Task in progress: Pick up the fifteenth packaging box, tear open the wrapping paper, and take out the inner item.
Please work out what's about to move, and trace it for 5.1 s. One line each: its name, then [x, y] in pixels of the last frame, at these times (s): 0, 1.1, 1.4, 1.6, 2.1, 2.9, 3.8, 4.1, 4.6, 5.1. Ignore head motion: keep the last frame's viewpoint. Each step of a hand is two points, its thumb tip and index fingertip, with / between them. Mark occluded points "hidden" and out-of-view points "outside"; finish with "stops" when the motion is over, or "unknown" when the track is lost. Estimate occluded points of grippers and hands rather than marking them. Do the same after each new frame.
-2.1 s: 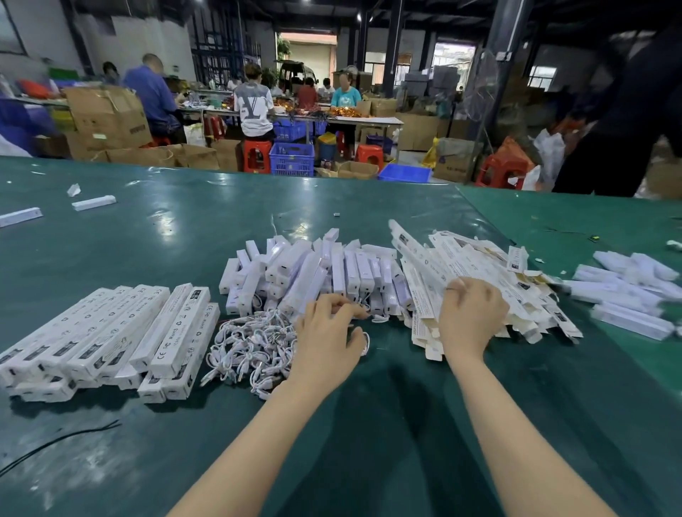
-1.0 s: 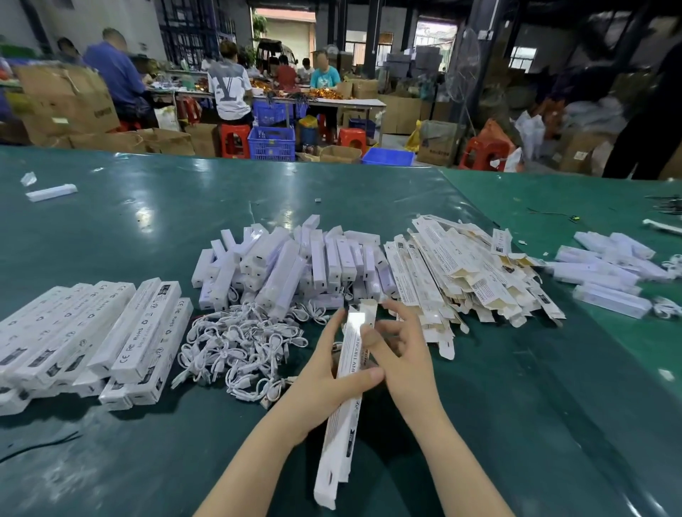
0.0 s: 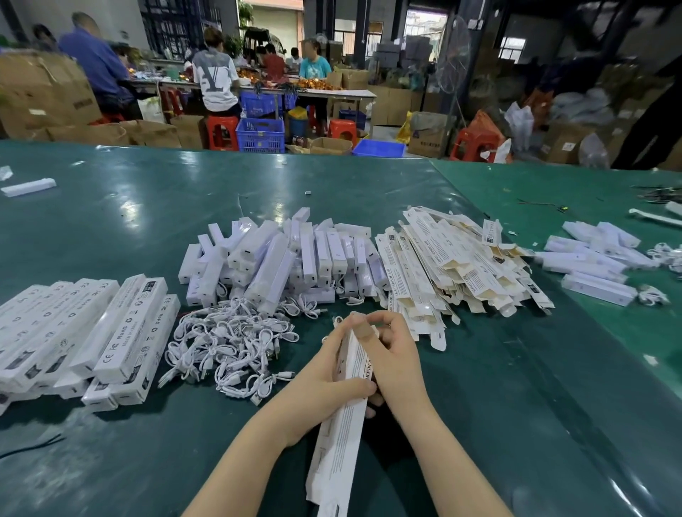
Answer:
long white printed packaging box: [345, 416] [333, 421] [332, 422] [332, 422] [332, 423] [328, 423] [307, 353] [301, 348] stops
small white LED light bar: hidden hidden hidden hidden hidden hidden hidden hidden [326, 267] [324, 314]
left hand: [378, 389]/[366, 311] [366, 364]/[356, 327] [369, 377]/[341, 310] [367, 376]/[340, 308] [368, 385]/[349, 313] [366, 386]/[348, 315] [330, 327]/[307, 310] [307, 324]/[296, 312] [299, 317]/[300, 309] [327, 324]/[314, 314]
right hand: [355, 317]/[364, 321] [347, 321]/[346, 315] [351, 325]/[346, 321] [352, 328]/[343, 328] [354, 325]/[343, 329] [340, 330]/[341, 344] [343, 346]/[345, 357] [342, 296]/[346, 293] [313, 263]/[327, 268] [322, 354]/[324, 335]

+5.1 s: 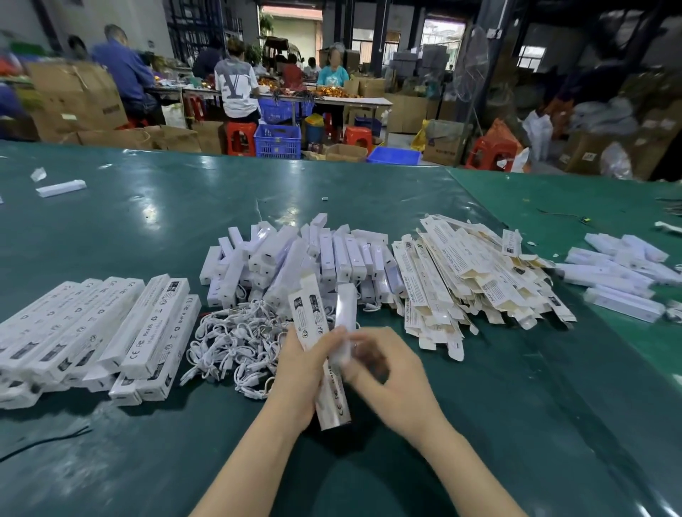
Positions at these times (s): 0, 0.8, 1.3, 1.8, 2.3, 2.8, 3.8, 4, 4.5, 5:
long white printed packaging box: [320, 354] [357, 404] [352, 404] [353, 408] [352, 411] [351, 404] [309, 360] [314, 363] [318, 373] [319, 375]
small white LED light bar: [344, 320] [446, 323] [443, 327] [445, 330] [444, 326] hidden hidden hidden hidden hidden
left hand: [346, 330]/[333, 320] [388, 389]/[387, 373] [388, 385]/[383, 371] [390, 393]/[387, 376] [392, 390]/[388, 376] [387, 379]/[382, 355] [324, 316]/[327, 312] [332, 322]/[331, 319] [340, 331]/[342, 326] [341, 331]/[344, 328]
right hand: [341, 360]/[343, 340] [467, 310]/[479, 309] [460, 312]/[480, 306] [462, 310]/[478, 300] [466, 313]/[483, 305] [401, 333]/[392, 342] [366, 349]/[363, 325] [350, 342]/[348, 326] [340, 334]/[339, 335] [340, 343]/[336, 318]

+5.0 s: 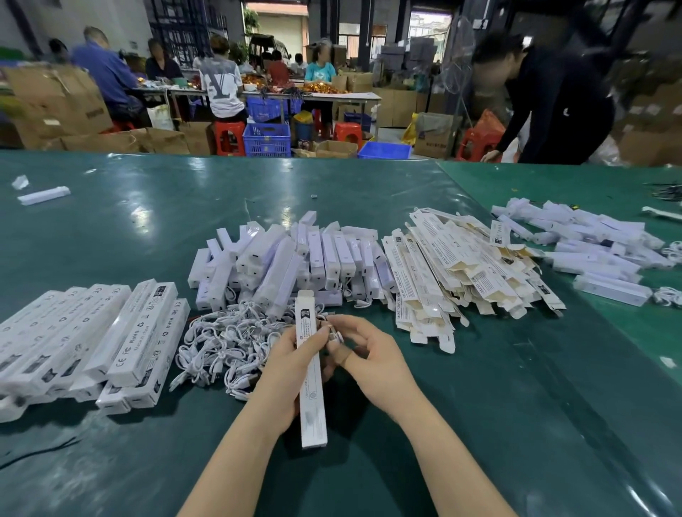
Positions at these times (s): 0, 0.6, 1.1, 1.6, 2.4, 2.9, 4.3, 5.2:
long white printed packaging box: [310, 373] [324, 391] [321, 395] [322, 396] [319, 399] [320, 409] [322, 413] [317, 404]
coiled white USB cable: [334, 335] [380, 304] hidden hidden hidden hidden hidden hidden
left hand: [330, 329]/[333, 326] [357, 355]/[361, 346] [353, 348]/[361, 348] [353, 345]/[361, 351] [349, 342]/[354, 331] [348, 340]/[348, 332] [359, 366]/[337, 313] [351, 356]/[344, 337]
right hand: [329, 340]/[324, 316] [375, 304]/[383, 295] [357, 312]/[360, 310] [357, 318]/[352, 324] [348, 327]/[336, 332] [346, 331]/[337, 341] [337, 335]/[330, 335] [346, 328]/[337, 333]

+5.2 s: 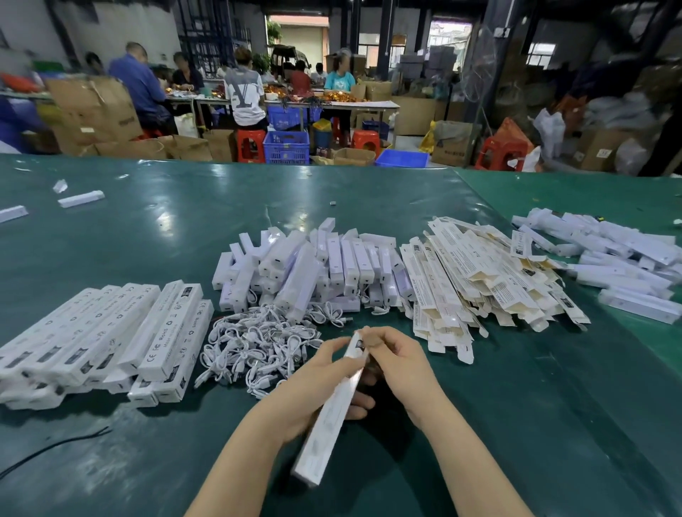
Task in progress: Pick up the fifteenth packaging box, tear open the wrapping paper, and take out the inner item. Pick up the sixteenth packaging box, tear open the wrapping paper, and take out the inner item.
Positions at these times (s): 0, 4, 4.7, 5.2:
long white printed packaging box: [332, 408] [270, 337] [158, 323] [157, 325]
left hand: [367, 362]/[360, 342] [288, 335]/[278, 346] [187, 316]/[181, 306] [190, 316]/[179, 285]
right hand: [363, 334]/[353, 338] [330, 328]/[322, 317] [308, 341]/[326, 304] [310, 350]/[323, 312]

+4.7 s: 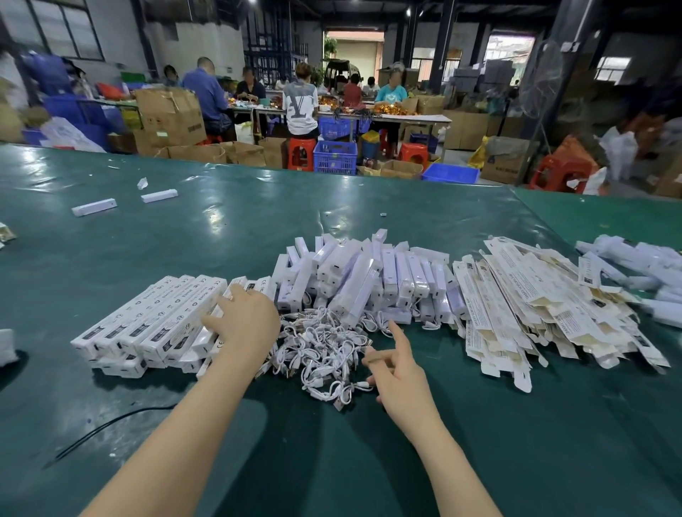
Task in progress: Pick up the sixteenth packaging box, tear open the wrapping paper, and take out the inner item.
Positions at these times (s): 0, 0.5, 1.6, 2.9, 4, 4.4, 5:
long white printed packaging box: hidden hidden [495, 314] [406, 367] [401, 382] [406, 407] [397, 434]
left hand: [254, 311]/[248, 302] [255, 312]/[247, 282] [419, 348]/[433, 334] [421, 342]/[432, 350] [420, 357]/[431, 361] [437, 377]/[436, 332] [429, 360]/[445, 363]
right hand: [365, 349]/[384, 315] [366, 357]/[379, 323] [472, 339]/[468, 335] [439, 356]/[436, 341] [424, 364]/[416, 355] [435, 355]/[437, 328] [438, 376]/[420, 365]

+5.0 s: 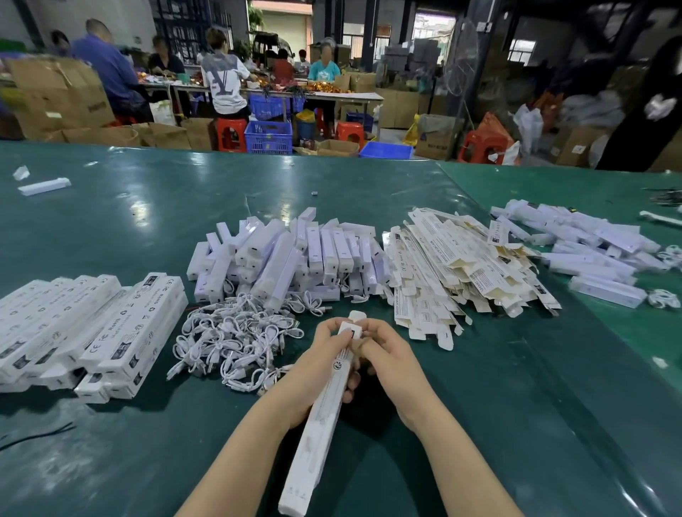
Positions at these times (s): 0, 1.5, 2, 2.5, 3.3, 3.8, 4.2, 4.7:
long white printed packaging box: [323, 410] [334, 423] [364, 411] [394, 397] [309, 299] [325, 327] [327, 341] [341, 343]
small white LED light bar: hidden hidden hidden hidden [358, 254] [370, 308] [376, 334] [431, 301]
left hand: [353, 332]/[367, 333] [379, 367]/[366, 316] [360, 336]/[354, 296] [380, 366]/[386, 330] [320, 302]/[316, 291] [313, 293]/[349, 304] [356, 338]/[351, 333] [359, 337]/[357, 314]
right hand: [359, 347]/[344, 339] [363, 325]/[353, 338] [367, 319]/[358, 319] [380, 313]/[365, 321] [354, 243]/[366, 246] [391, 325]/[389, 312] [394, 334]/[385, 309] [441, 294]/[443, 286]

